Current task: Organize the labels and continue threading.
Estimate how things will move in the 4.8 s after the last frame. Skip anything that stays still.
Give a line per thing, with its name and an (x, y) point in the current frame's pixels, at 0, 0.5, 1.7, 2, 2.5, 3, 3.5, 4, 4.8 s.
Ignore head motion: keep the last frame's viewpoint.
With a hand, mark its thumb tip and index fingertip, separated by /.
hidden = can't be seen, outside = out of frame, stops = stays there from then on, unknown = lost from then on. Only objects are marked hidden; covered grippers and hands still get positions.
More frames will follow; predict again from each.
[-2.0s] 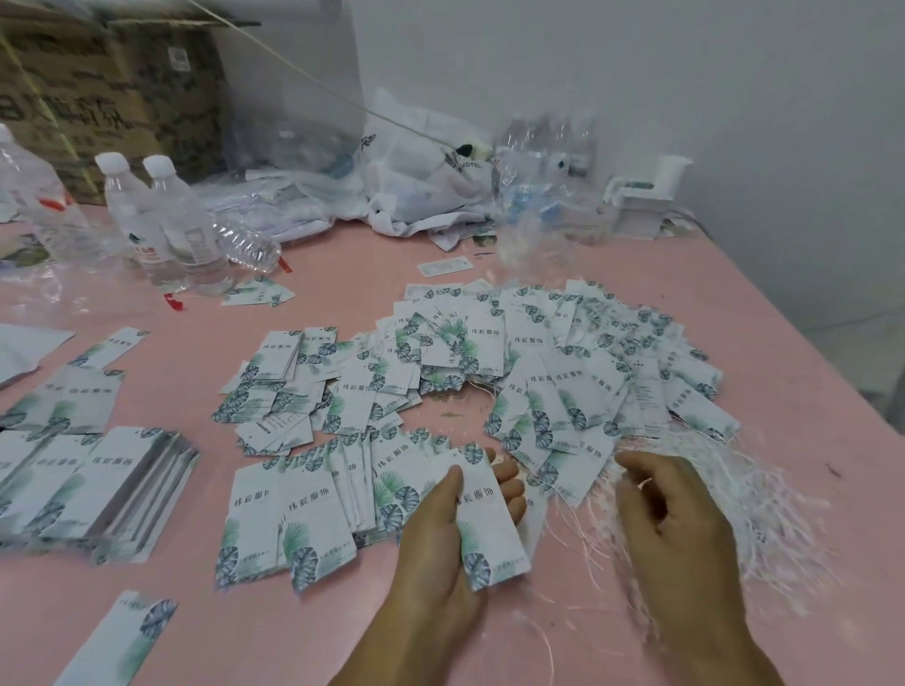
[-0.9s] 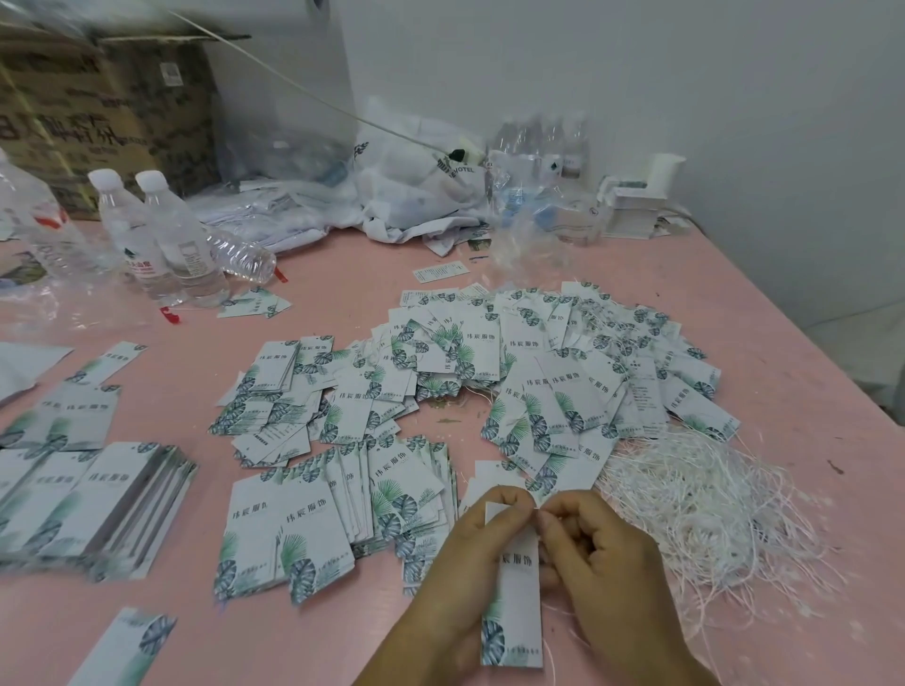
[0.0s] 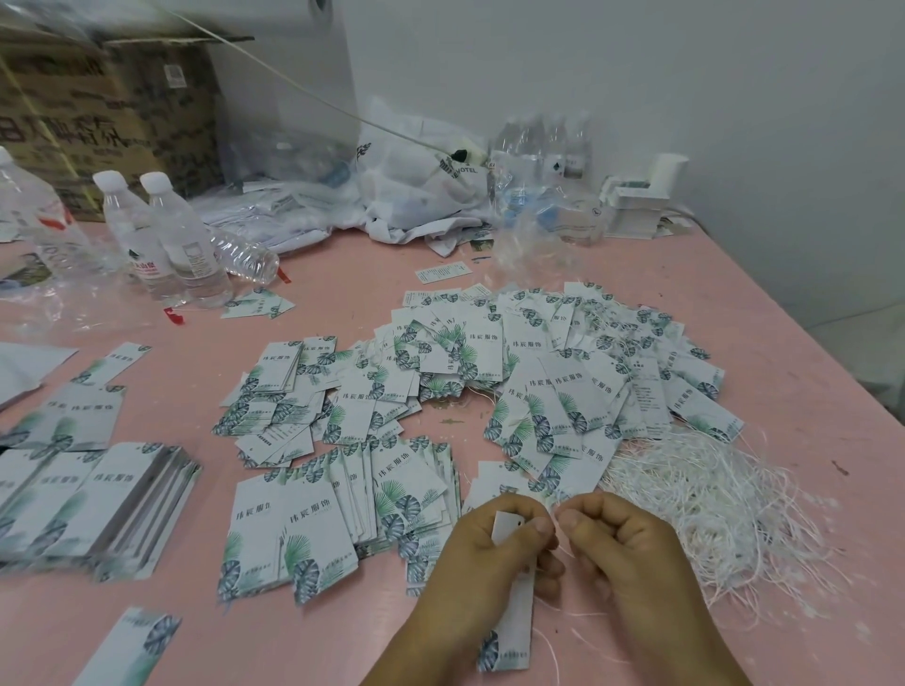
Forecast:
white leaf-print paper tag pair: (511, 597) (503, 581) (512, 600) (514, 606) (529, 573) (536, 578) (533, 570) (529, 559) (518, 567)
white tag string: (554, 516) (567, 507) (538, 519) (536, 520) (545, 510) (546, 509) (544, 506) (569, 517) (535, 509)
left hand: (550, 518)/(552, 531) (526, 500)/(522, 509) (540, 518)/(541, 527) (549, 517)/(560, 523) (526, 519)/(548, 486) (550, 516)/(547, 475) (555, 521)/(536, 480) (508, 488)/(503, 470) (523, 495)/(515, 482)
right hand: (561, 523)/(553, 521) (607, 497)/(594, 478) (535, 529)/(522, 503) (543, 518)/(537, 510) (549, 515)/(546, 511) (548, 512)/(548, 517) (545, 512)/(548, 511) (615, 482)/(595, 469) (539, 516)/(537, 510)

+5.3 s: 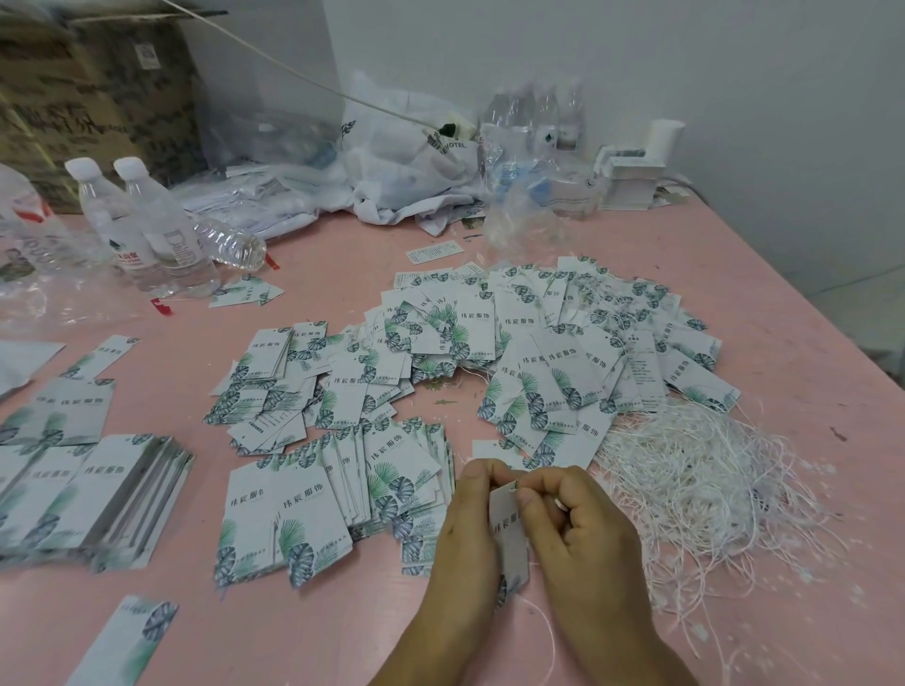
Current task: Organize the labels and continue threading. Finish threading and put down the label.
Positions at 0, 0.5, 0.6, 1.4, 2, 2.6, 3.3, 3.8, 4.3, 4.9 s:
white leaf-print paper tag pair: (509, 540) (527, 545) (531, 547) (516, 547) (496, 542) (482, 545) (518, 561) (511, 569) (508, 575) (507, 576)
white tag string: (516, 488) (526, 476) (526, 476) (459, 460) (457, 465) (406, 461) (537, 488) (547, 494) (542, 497) (540, 501)
left hand: (487, 467)/(523, 500) (538, 486)/(527, 489) (538, 484)/(527, 490) (430, 438)/(456, 454) (420, 439)/(447, 454) (374, 416)/(386, 435) (512, 488)/(523, 479) (534, 505)/(537, 493) (536, 504)/(547, 503) (532, 512)/(544, 509)
right hand: (519, 498)/(519, 483) (528, 495)/(528, 479) (528, 494)/(528, 477) (566, 487)/(555, 476) (540, 545)/(542, 547) (506, 524)/(514, 528) (547, 500)/(542, 491) (565, 501)/(545, 481) (555, 502)/(537, 496) (544, 501)/(535, 498)

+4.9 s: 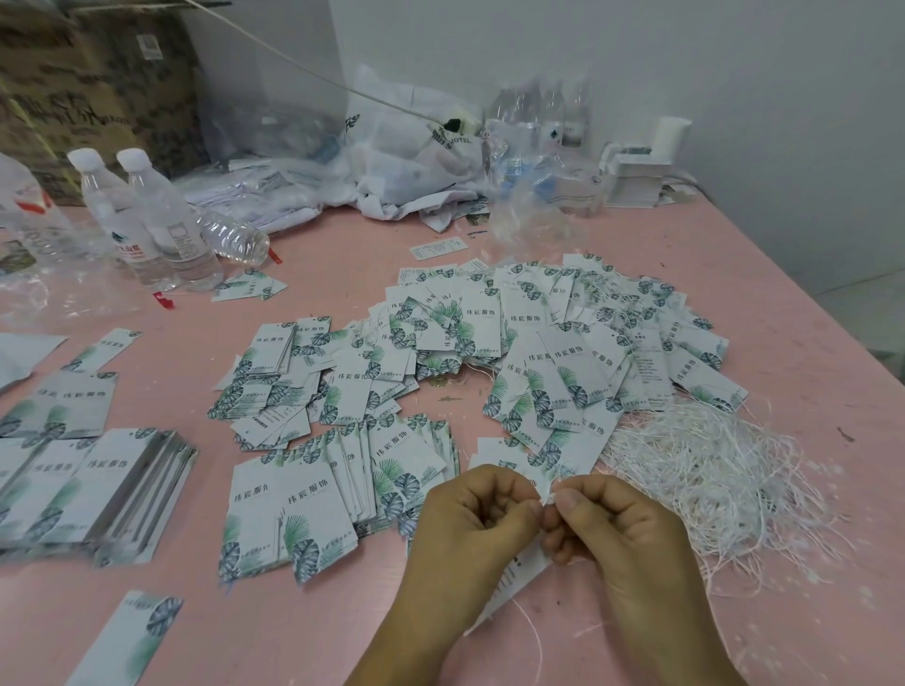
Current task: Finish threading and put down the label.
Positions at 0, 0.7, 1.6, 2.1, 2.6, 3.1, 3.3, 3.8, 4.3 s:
white leaf-print paper tag pair: (516, 574) (516, 586) (506, 564) (551, 516) (566, 504) (556, 339) (538, 339) stops
white tag string: (549, 499) (549, 504) (482, 491) hidden hidden hidden hidden hidden hidden
left hand: (541, 510)/(554, 507) (552, 514)/(555, 527) (489, 474)/(490, 474) (459, 446)/(461, 454) (546, 512)/(563, 506) (502, 489)/(525, 483) (491, 482)/(513, 475) (457, 454)/(470, 496) (450, 469)/(459, 514)
right hand: (553, 499)/(543, 495) (542, 504)/(541, 513) (512, 549)/(498, 473) (535, 523)/(516, 489) (556, 505)/(529, 481) (551, 322)/(555, 326) (573, 319)/(578, 295) (495, 482)/(483, 472) (412, 462)/(447, 445)

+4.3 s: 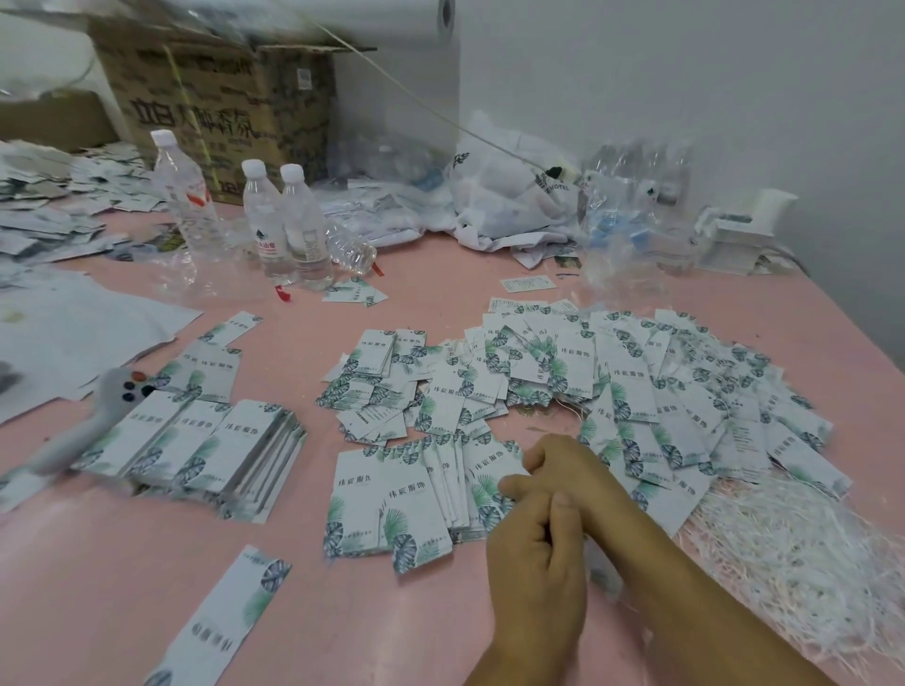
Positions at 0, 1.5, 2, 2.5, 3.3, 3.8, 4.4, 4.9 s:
white leaf-print paper tag pair: hidden hidden hidden hidden (584, 566) (613, 614) (615, 623) (600, 590)
white tag string: hidden hidden hidden hidden (726, 519) (662, 539) (663, 548) hidden

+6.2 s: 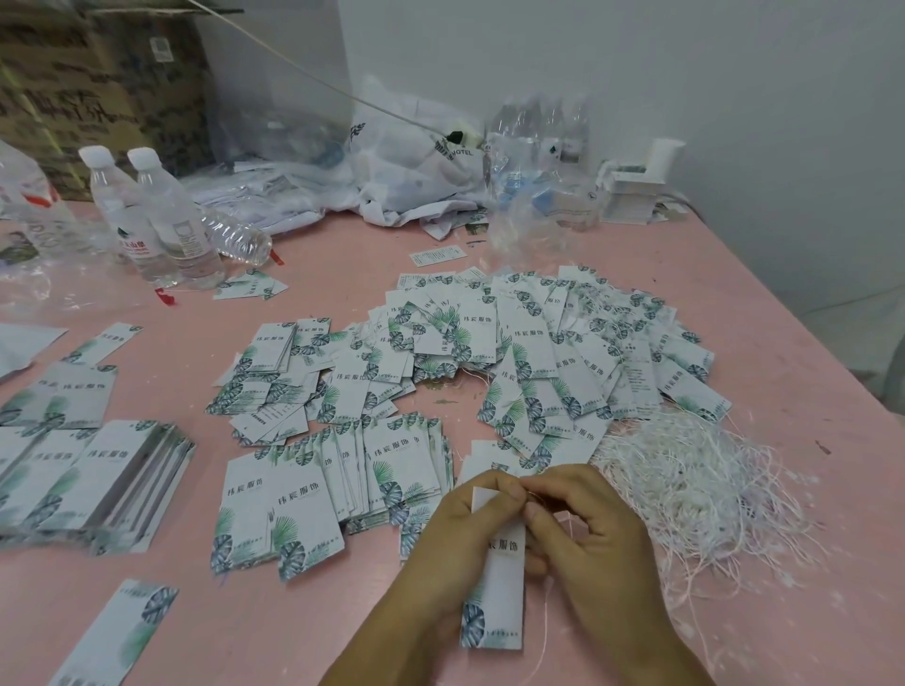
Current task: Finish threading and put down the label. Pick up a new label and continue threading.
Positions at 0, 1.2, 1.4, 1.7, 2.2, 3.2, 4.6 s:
white leaf-print paper tag pair: (496, 573) (521, 530) (520, 541) (523, 545) (515, 540) (497, 537) (501, 529)
white tag string: (527, 495) (545, 482) (535, 486) (540, 485) (530, 488) (518, 485) (514, 494)
left hand: (534, 494)/(528, 506) (506, 478)/(518, 447) (517, 489)/(523, 446) (531, 489)/(528, 452) (535, 499)/(526, 462) (512, 479)/(503, 457) (484, 470)/(516, 495)
right hand: (524, 507)/(513, 483) (547, 489)/(542, 483) (534, 492)/(536, 490) (537, 493)/(537, 495) (529, 500)/(527, 498) (521, 502)/(517, 473) (521, 505)/(520, 506)

